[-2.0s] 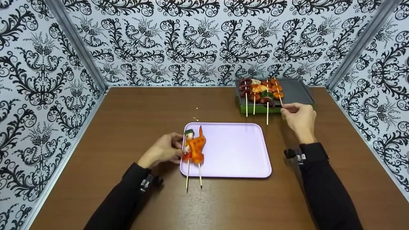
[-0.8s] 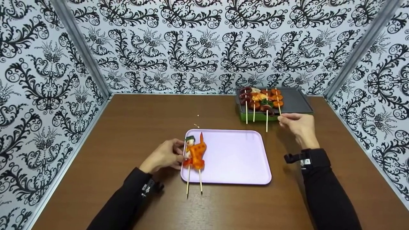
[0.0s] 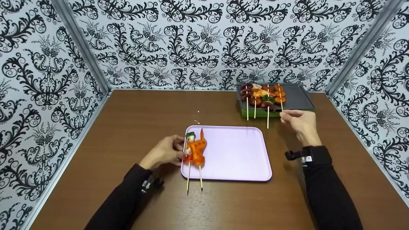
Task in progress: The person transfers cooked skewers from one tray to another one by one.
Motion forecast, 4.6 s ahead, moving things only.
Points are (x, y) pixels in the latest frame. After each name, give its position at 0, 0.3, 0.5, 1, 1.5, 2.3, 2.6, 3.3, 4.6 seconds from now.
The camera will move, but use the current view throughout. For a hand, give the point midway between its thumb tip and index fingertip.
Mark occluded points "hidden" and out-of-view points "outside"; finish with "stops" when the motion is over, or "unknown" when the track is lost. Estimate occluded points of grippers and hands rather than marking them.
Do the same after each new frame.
skewer of three round orange pieces: (280, 94) (281, 94) (280, 93) (281, 93) (280, 92) (279, 89) (277, 87) (269, 87) (245, 94)
right hand: (283, 115) (284, 114) (284, 114) (285, 113) (285, 112) (284, 110) (281, 110) (273, 111) (254, 122)

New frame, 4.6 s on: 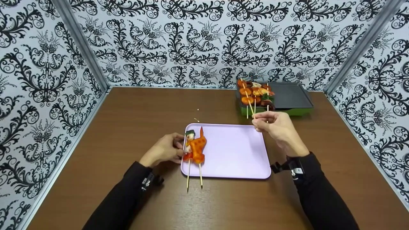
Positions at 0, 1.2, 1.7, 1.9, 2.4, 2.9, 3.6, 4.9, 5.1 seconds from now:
skewer of three round orange pieces: (245, 92) (228, 108) (223, 115) (222, 119) (220, 125) (215, 135) (212, 142) stops
right hand: (255, 121) (239, 139) (233, 149) (231, 152) (229, 160) (225, 170) (221, 177) (217, 180) (217, 181)

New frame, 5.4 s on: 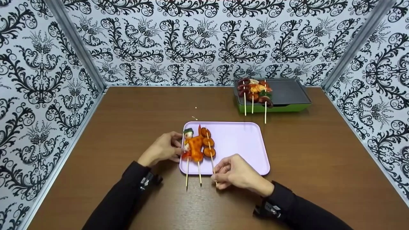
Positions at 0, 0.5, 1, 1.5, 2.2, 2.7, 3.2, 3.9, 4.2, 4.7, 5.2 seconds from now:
right hand: (214, 179) (214, 176) (217, 173) (220, 164) (229, 147) (238, 137) (251, 126) (263, 111) (266, 109) stops

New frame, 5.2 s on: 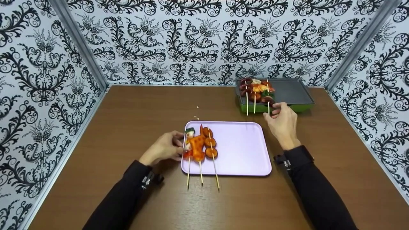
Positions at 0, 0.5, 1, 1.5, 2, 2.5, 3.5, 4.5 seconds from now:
right hand: (270, 112) (269, 114) (269, 116) (269, 116) (269, 116) (269, 116) (270, 115) (261, 119)

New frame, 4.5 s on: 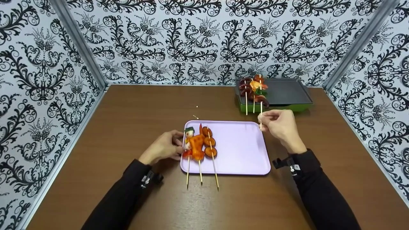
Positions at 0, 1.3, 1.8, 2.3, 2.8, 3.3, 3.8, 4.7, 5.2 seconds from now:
shrimp, green pepper and octopus skewer: (260, 90) (242, 105) (233, 112) (228, 122) (225, 131) (221, 139) (220, 142) stops
right hand: (260, 119) (247, 138) (241, 146) (237, 156) (233, 165) (231, 173) (228, 176) (225, 174) (226, 172)

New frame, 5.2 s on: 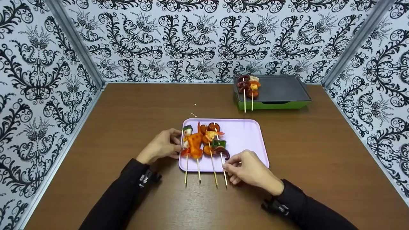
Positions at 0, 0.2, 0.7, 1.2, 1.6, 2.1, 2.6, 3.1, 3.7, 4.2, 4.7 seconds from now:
right hand: (225, 170) (225, 169) (229, 162) (241, 142) (248, 130) (255, 113) (254, 102) (253, 100) (253, 103) (252, 104) (256, 105)

